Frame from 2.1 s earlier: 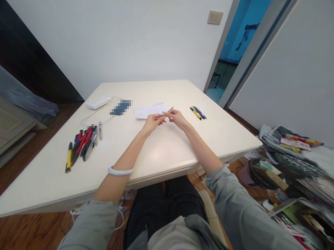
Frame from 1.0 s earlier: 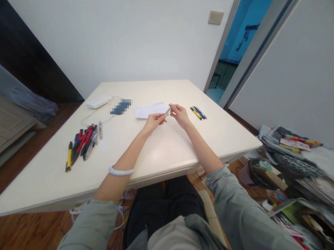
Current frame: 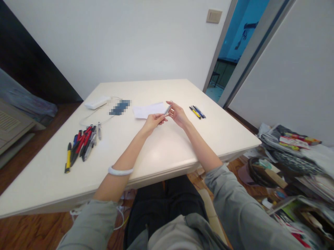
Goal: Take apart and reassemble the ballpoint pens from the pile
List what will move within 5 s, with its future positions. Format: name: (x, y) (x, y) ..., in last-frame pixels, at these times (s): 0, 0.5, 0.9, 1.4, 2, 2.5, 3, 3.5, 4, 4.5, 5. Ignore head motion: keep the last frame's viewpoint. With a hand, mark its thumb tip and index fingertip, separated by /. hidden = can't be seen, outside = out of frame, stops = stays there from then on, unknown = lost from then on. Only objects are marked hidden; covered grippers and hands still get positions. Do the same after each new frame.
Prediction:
gray ballpoint pen with dark end: (165, 114) (165, 117) (164, 118) (165, 119) (164, 118) (168, 113) (168, 114) (168, 115) (169, 116) (169, 111) (173, 111)
left hand: (169, 115)/(169, 117) (169, 115)/(169, 118) (170, 115)/(169, 118) (171, 116)/(169, 119) (170, 117)/(167, 119) (169, 124)/(169, 115) (170, 125)/(168, 116) (170, 124)/(168, 118) (147, 115)/(148, 113) (149, 120)/(151, 120) (150, 121)/(152, 116)
right hand: (168, 102)/(168, 106) (167, 102)/(168, 107) (167, 103)/(167, 107) (166, 104)/(165, 107) (164, 105)/(162, 109) (167, 105)/(164, 109) (166, 105)/(164, 109) (167, 105)/(164, 109) (167, 107)/(165, 107) (163, 112)/(162, 107) (163, 113)/(162, 111)

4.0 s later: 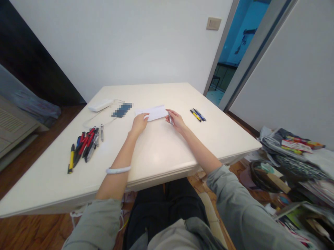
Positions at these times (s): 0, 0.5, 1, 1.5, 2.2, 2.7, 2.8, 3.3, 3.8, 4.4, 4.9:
gray ballpoint pen with dark end: (170, 119) (170, 114) (173, 113) (176, 113) (177, 115) (176, 116) (176, 116) (176, 116) (177, 116) (176, 116) (182, 115)
white folded paper: (153, 113) (154, 115) (154, 115) (160, 118) (163, 119) stops
left hand: (148, 117)/(150, 115) (150, 123)/(152, 122) (152, 124)/(153, 119) (157, 126)/(160, 123) (160, 127)/(164, 125) stops
right hand: (168, 110)/(166, 110) (164, 114)/(163, 110) (164, 115)/(163, 114) (165, 116)/(167, 117) (168, 117)/(172, 119) (170, 119)/(172, 120) (170, 119)/(172, 120) (169, 119)/(172, 120) (170, 120)/(172, 120) (170, 120)/(172, 120) (172, 113)/(176, 116)

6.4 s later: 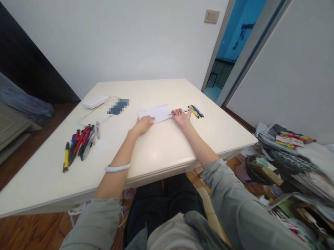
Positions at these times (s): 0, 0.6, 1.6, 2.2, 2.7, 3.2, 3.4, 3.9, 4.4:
gray ballpoint pen with dark end: (178, 112) (178, 110) (188, 112) (192, 113) stops
clear ballpoint pen: (98, 131) (98, 131) (98, 131) (98, 131) (98, 131) (95, 131) (95, 130) (108, 123) (134, 119)
left hand: (152, 123)/(154, 118) (152, 123)/(154, 118) (151, 122)/(153, 118) (151, 119)/(153, 114) (117, 125)/(116, 125) (116, 127)/(112, 125) (116, 127)/(113, 125) (110, 127)/(111, 123) (139, 117)/(137, 117)
right hand: (191, 108)/(183, 112) (182, 100)/(177, 107) (188, 110)/(189, 112) (174, 112)/(171, 113) (165, 116)/(162, 117) (164, 117)/(161, 118) (164, 117)/(161, 118) (164, 117)/(160, 117) (161, 116)/(157, 116)

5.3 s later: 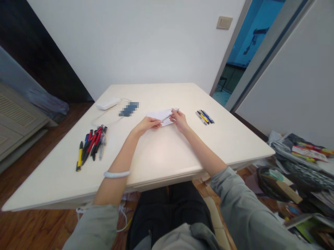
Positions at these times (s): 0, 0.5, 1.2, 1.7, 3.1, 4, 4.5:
clear ballpoint pen: (168, 117) (162, 115) (160, 119) (162, 125) (164, 128) (177, 129) (183, 131)
left hand: (164, 122)/(161, 124) (157, 111)/(154, 117) (154, 111)/(150, 121) (158, 118)/(152, 128) (164, 127)/(155, 134) (165, 123)/(161, 123) (164, 113)/(163, 113)
right hand: (170, 107)/(173, 112) (166, 113)/(169, 118) (162, 120)/(163, 125) (164, 131)/(167, 129) (166, 133)/(167, 131) (168, 129)/(170, 129) (174, 127)/(176, 128)

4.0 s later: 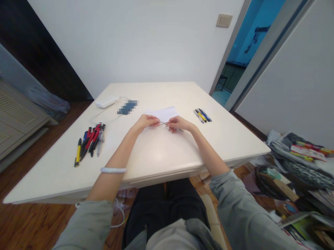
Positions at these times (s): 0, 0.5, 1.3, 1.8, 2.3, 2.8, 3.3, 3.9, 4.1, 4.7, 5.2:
clear ballpoint pen: (174, 127) (180, 129) (183, 127) (181, 127) (183, 126) (184, 127) stops
clear pen barrel piece: hidden (157, 114) (163, 123) (157, 118) (170, 123) stops
thin black pen refill: hidden (168, 119) (176, 116) (174, 117) (178, 115) (178, 116) (177, 118) (182, 117) (183, 116) (181, 117) (178, 116)
left hand: (163, 121)/(159, 121) (162, 112)/(161, 111) (164, 116)/(161, 117) (158, 113)/(157, 114) (173, 117)/(170, 120) (173, 120)/(170, 117) (177, 114)/(177, 117) (177, 121)/(176, 122) (176, 122)/(175, 123) (181, 115)/(179, 119) (179, 112)/(176, 115)
right hand: (165, 127)/(168, 127) (172, 125)/(173, 126) (175, 120)/(177, 121) (173, 121)/(175, 122) (176, 119)/(178, 121) (179, 120)/(179, 122) (177, 122)/(178, 124) (182, 120)/(183, 122) (182, 120)/(183, 121) (180, 119)/(181, 122) (180, 122)/(182, 123)

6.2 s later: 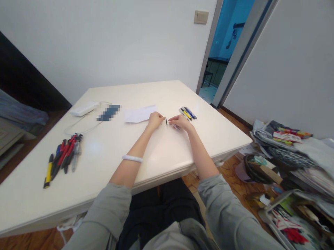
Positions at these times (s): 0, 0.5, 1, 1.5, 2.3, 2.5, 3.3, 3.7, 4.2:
clear ballpoint pen: (175, 126) (175, 123) (174, 123) (176, 123) (171, 121) (169, 121) (168, 121) (171, 123) (172, 120)

